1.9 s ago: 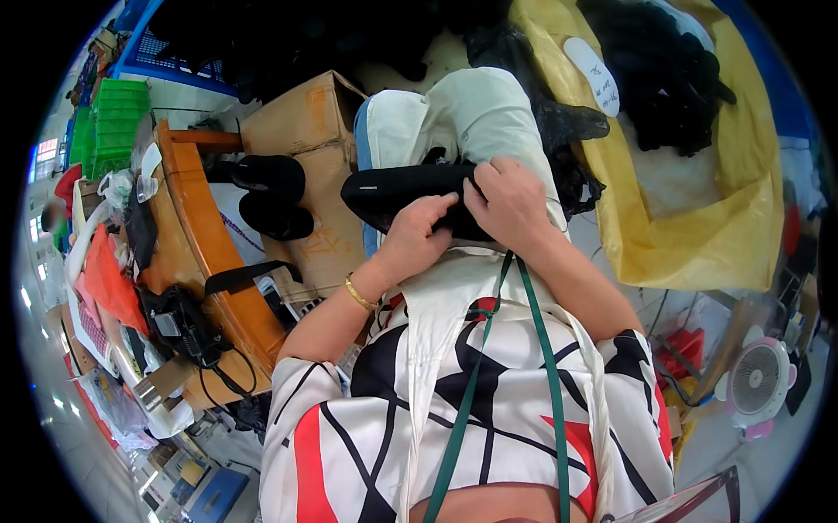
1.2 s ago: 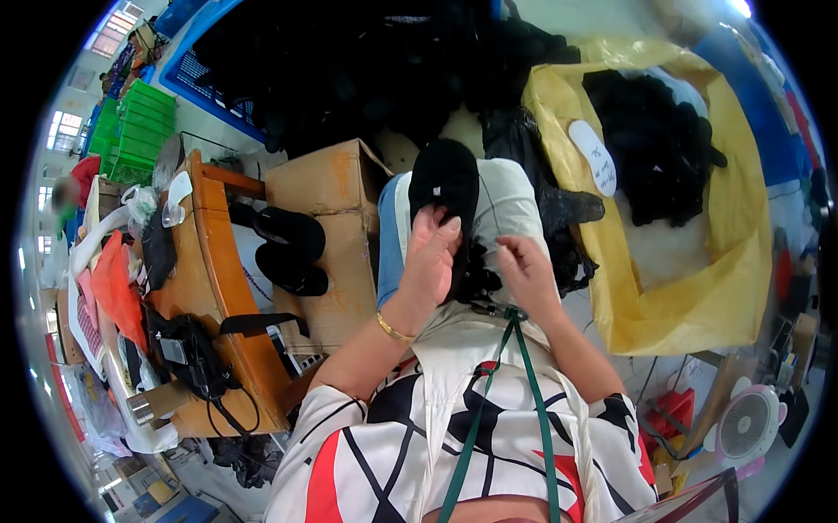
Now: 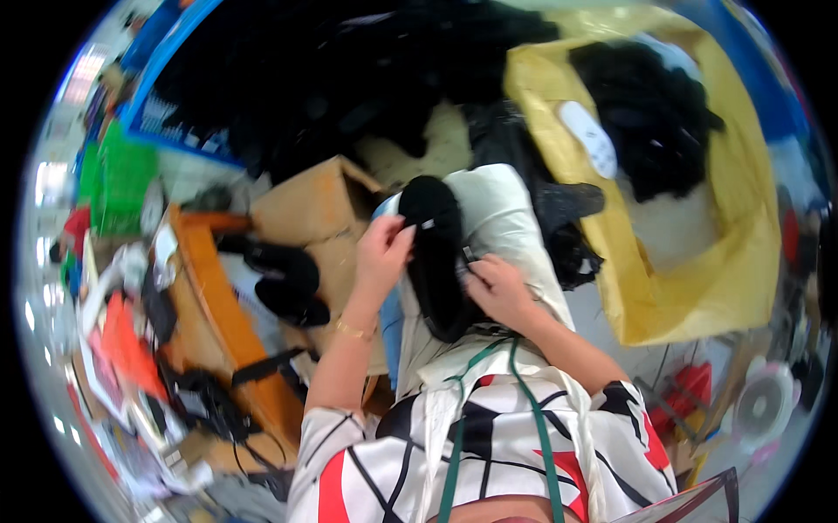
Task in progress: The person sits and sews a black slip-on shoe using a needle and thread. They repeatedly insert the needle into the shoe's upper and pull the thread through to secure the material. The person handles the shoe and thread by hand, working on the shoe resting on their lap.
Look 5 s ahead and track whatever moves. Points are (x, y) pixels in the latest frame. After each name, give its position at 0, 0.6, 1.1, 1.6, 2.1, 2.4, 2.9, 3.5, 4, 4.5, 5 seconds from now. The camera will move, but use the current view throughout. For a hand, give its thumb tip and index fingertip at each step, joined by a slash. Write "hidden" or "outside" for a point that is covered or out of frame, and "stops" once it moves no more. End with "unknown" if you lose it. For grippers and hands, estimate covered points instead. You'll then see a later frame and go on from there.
small black bow: hidden hidden hidden (434, 265) (447, 275) (450, 312) (457, 309) (455, 307) (462, 319) (465, 345) (465, 349)
needle with black thread: hidden hidden (527, 258) (496, 260) hidden hidden hidden hidden (485, 313) (474, 335) (474, 338)
left hand: (409, 227)/(405, 226) (441, 248)/(436, 247) (448, 253)/(440, 248) (419, 252)/(418, 256) (424, 287)/(416, 276) (438, 306)/(443, 315) (417, 272)/(410, 280) (429, 284)/(420, 259) (458, 327)/(462, 311) (438, 343)/(464, 332) (454, 347)/(465, 337)
right hand: (468, 279)/(475, 280) (639, 177)/(624, 187) (531, 250)/(525, 267) (500, 265)/(496, 265) (461, 285)/(464, 273) (470, 311)/(454, 313) (475, 309)/(474, 299) (475, 309)/(475, 298) (488, 324)/(486, 314) (492, 338)/(485, 334) (499, 342)/(483, 338)

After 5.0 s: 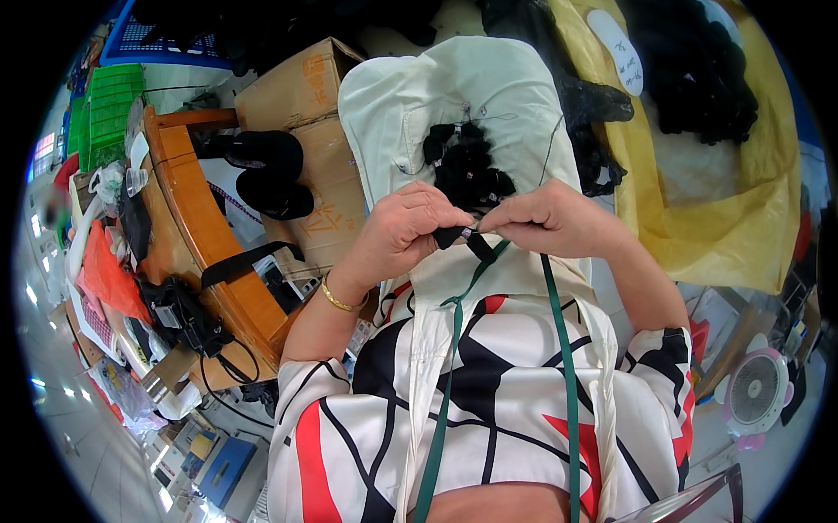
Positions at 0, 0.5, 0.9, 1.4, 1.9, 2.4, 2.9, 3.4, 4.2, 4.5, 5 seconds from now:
black slip-on shoe: (266, 150) (266, 150) (266, 150) (266, 150) (266, 150) (266, 150) (266, 150) (249, 151) (324, 94) (422, 172) (403, 180)
small black bow: (465, 238) (464, 245) (467, 247) (470, 236) (453, 227) (422, 204) (417, 176) hidden hidden hidden (416, 194)
needle with black thread: (477, 226) (474, 232) (474, 232) (477, 217) (543, 195) (614, 174) hidden hidden hidden hidden (459, 154)
left hand: (452, 236)/(466, 222) (455, 243)/(467, 228) (455, 243)/(467, 230) (466, 247)/(469, 229) (464, 237)/(468, 222) (435, 210)/(430, 201) (434, 187)/(426, 179) (301, 130)/(284, 145) (375, 90)/(358, 103) (446, 155)/(449, 159) (430, 193)/(425, 178)
right hand: (508, 234)/(488, 227) (498, 237)/(483, 233) (488, 237)/(484, 237) (483, 229)/(482, 220) (477, 234)/(478, 223) (649, 158)/(640, 168) (692, 166)/(696, 158) (504, 174)/(507, 167) (484, 160)/(482, 141) (493, 144)/(492, 129) (456, 167)/(457, 161)

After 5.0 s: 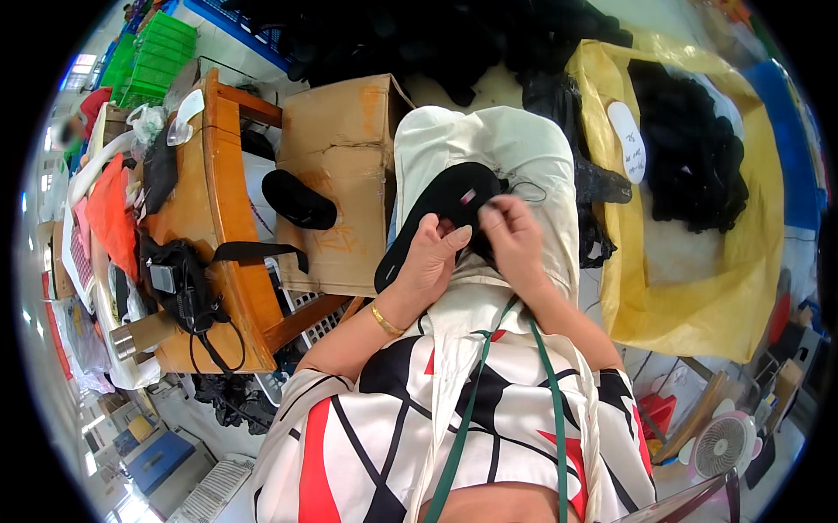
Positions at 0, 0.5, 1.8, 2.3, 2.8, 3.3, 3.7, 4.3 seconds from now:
black slip-on shoe: (435, 216) (438, 214) (437, 216) (436, 216) (431, 218) (428, 227) (456, 185) (485, 202)
small black bow: (446, 229) (450, 228) (453, 232) (452, 234) (452, 234) (456, 233) (467, 205) (474, 220)
needle with black thread: (487, 204) (467, 216) (463, 221) (463, 223) (451, 204) (476, 179) (683, 187) (698, 233)
left hand: (460, 230)/(456, 218) (445, 211)/(454, 205) (450, 216)/(457, 210) (448, 214)/(451, 218) (455, 223)/(463, 211) (473, 242)/(480, 228) (477, 226)/(473, 213) (495, 232)/(481, 233)
right hand: (483, 214)/(484, 209) (478, 227)/(477, 223) (472, 227)/(472, 225) (472, 231)/(473, 224) (465, 219)/(470, 210) (483, 184)/(485, 187) (707, 194)/(704, 203) (709, 233)/(707, 235)

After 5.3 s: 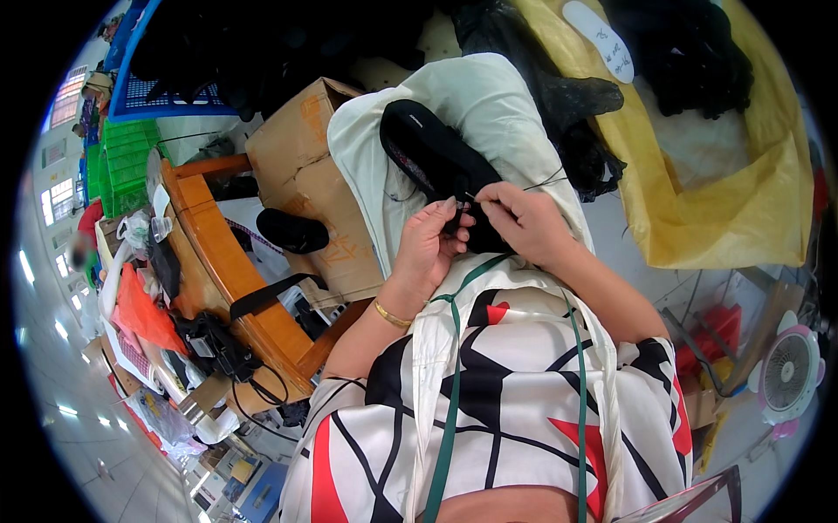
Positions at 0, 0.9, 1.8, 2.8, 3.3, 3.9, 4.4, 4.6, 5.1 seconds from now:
small black bow: (460, 209) (464, 214) (483, 218) (488, 220) (450, 217) (442, 250) stops
needle with black thread: (471, 197) (475, 209) (503, 214) (480, 201) (452, 210) (664, 135) (656, 135) (466, 217) (455, 227)
left hand: (448, 199)/(461, 204) (456, 204)/(463, 204) (486, 217)/(486, 213) (482, 218)/(483, 212) (454, 221)/(453, 217) (449, 251)/(445, 241) stops
right hand: (488, 207)/(484, 198) (490, 216)/(488, 210) (509, 223)/(502, 216) (493, 191)/(479, 176) (462, 207)/(464, 202) (679, 119)/(677, 131) (665, 135)/(661, 123) (491, 219)/(485, 211) (477, 231)/(468, 223)

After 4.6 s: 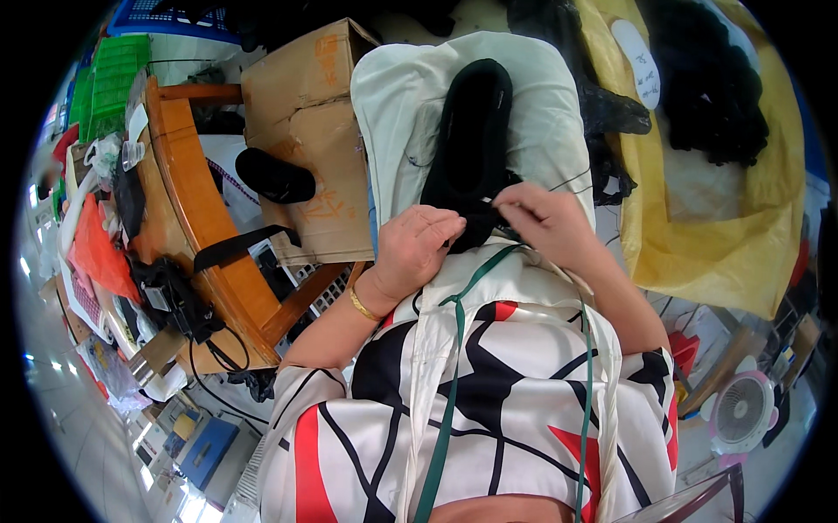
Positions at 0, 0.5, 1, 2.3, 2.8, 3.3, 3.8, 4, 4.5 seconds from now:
small black bow: (457, 231) (462, 227) (461, 221) (457, 221) (460, 216) (459, 215) (459, 213) (459, 218) (452, 225)
needle with black thread: (488, 200) (473, 207) (468, 208) (696, 82) (469, 213) (468, 214) (464, 211) (447, 204) (439, 201)
left hand: (450, 231)/(460, 223) (455, 232)/(463, 224) (455, 232)/(459, 223) (459, 224)/(458, 215) (456, 221)/(448, 211) (455, 221)/(448, 210) (451, 223)/(448, 215) (449, 228)/(456, 216) (444, 231)/(455, 218)
right hand: (514, 208)/(509, 197) (496, 217)/(487, 206) (483, 209)/(480, 200) (722, 90)/(714, 81) (490, 226)/(483, 215) (491, 229)/(480, 215) (478, 224)/(477, 214) (467, 207)/(468, 195) (445, 199)/(450, 199)

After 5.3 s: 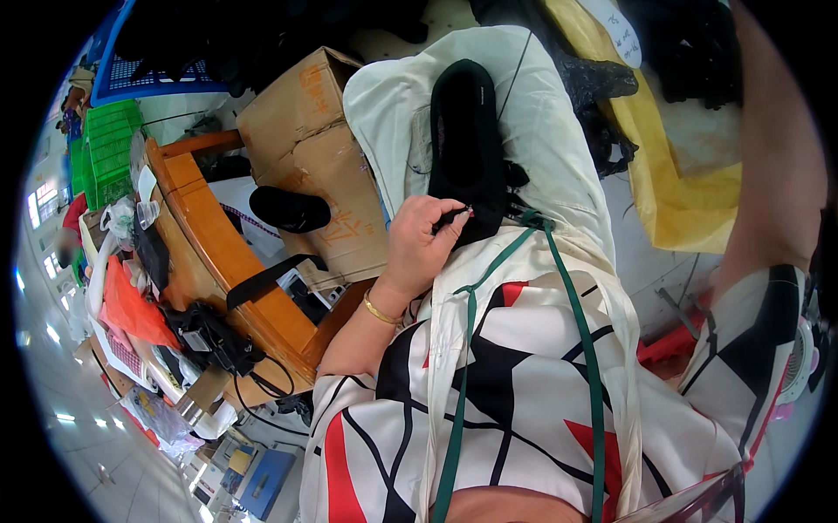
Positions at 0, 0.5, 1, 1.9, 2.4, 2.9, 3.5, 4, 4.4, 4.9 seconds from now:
black slip-on shoe: (467, 150) (466, 148) (440, 124) (458, 147) (427, 164) (414, 164) (416, 168) (419, 164) (423, 170) (423, 171)
small black bow: (465, 212) (464, 205) (461, 168) (453, 94) (409, 130) (393, 136) (401, 143) (400, 136) (402, 138) (392, 134)
needle with black thread: hidden hidden hidden (505, 51) (435, 90) (400, 94) (407, 114) (423, 90) (412, 124) (555, 76)
left hand: (461, 219)/(458, 211) (460, 213)/(434, 209) (389, 196)/(369, 184) (424, 107)/(393, 114) (401, 159)/(365, 121) (396, 146)/(374, 138) (401, 154)/(385, 150) (401, 147)/(389, 126) (403, 149)/(389, 135) (406, 146)/(385, 132)

